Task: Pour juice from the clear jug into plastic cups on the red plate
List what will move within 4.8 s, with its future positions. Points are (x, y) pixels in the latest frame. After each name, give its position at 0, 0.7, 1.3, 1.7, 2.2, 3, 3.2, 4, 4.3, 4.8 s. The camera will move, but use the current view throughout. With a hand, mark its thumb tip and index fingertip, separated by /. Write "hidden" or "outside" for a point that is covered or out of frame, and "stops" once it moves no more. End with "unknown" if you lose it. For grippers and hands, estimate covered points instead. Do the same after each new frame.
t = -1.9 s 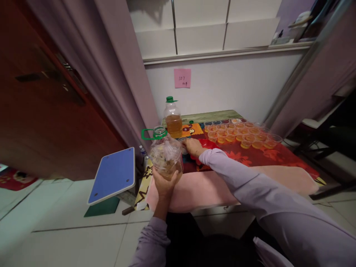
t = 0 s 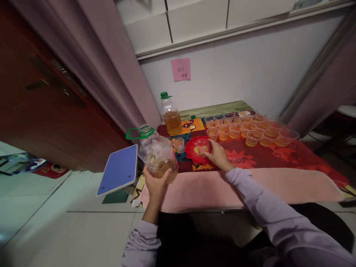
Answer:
clear open jug with green handle: (157, 154) (165, 159) (171, 160) (172, 159) (173, 158) (173, 156) stops
left hand: (170, 169)/(151, 163) (166, 178)/(146, 162) (161, 180)/(150, 162) (163, 176)/(152, 158) (164, 173)/(156, 157) (165, 169)/(157, 156) (167, 169)/(158, 156) (167, 168)/(158, 152) stops
right hand: (202, 151)/(207, 139) (192, 166)/(190, 157) (193, 166)/(184, 157) (194, 164)/(185, 156) stops

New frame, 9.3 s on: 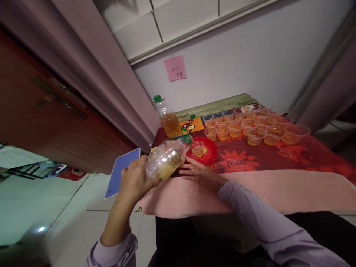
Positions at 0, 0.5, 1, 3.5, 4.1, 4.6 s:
clear open jug with green handle: (166, 159) (150, 155) hidden (155, 160) (156, 159) (156, 155)
small clear plastic cup: hidden (176, 148) (176, 148) (175, 146) (174, 137) (199, 150)
left hand: (160, 176)/(149, 158) (157, 170)/(145, 164) unknown
right hand: (189, 170)/(182, 158) (188, 184)/(186, 193) (189, 176)/(189, 174) (176, 150)/(174, 150) (179, 138)/(176, 139) (204, 155)/(200, 146)

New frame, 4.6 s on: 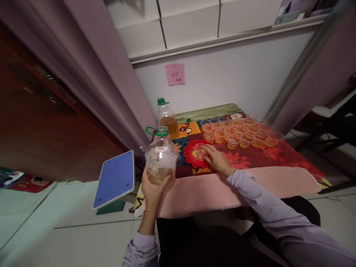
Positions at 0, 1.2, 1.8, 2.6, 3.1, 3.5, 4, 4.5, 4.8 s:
clear open jug with green handle: (161, 156) (172, 159) (173, 157) (173, 156) stops
left hand: (168, 174)/(149, 165) (164, 172)/(158, 154) (162, 170)/(160, 152) (162, 167)/(161, 148) stops
right hand: (205, 156)/(201, 148) (227, 173)/(225, 173) stops

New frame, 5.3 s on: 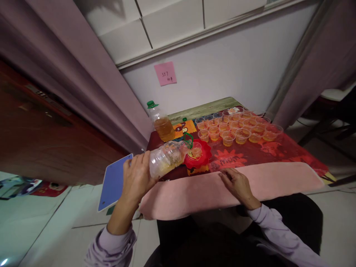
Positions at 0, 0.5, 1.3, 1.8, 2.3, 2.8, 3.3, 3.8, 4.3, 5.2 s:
clear open jug with green handle: (166, 158) (148, 167) (148, 173) (149, 173) (149, 173) (149, 172) (149, 171) (163, 166) (160, 165) (160, 162)
small clear plastic cup: (195, 151) (195, 151) (210, 137) (217, 140) stops
small clear plastic cup: hidden (170, 156) (170, 156) (170, 156) (170, 156) (185, 148) (194, 152) stops
left hand: (155, 173)/(152, 153) (158, 180)/(144, 175) (162, 185)/(143, 180) (163, 185)/(144, 181) (162, 186)/(144, 181) (163, 186)/(144, 180) (162, 185)/(144, 180) (159, 183)/(146, 166) (150, 178)/(147, 160) (149, 175)/(151, 154)
right hand: (221, 173)/(221, 173) (210, 161)/(212, 154) (206, 141)/(213, 131) (214, 143)/(219, 135) (180, 158)/(178, 150) (183, 154)/(187, 151) (193, 158)/(199, 142) (217, 162)/(221, 155) stops

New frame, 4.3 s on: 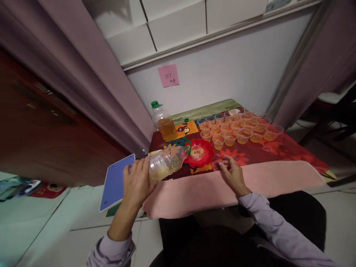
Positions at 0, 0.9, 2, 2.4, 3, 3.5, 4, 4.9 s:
clear open jug with green handle: (164, 163) (164, 160) (161, 156) (161, 155) (162, 151) (163, 148) (167, 139) (137, 142)
left hand: (155, 176)/(151, 158) (154, 173)/(155, 152) (151, 167)/(156, 147) (150, 165)/(158, 144) (151, 160)/(161, 141) (154, 153)/(164, 138) (163, 139)/(176, 130) (147, 154)/(135, 147)

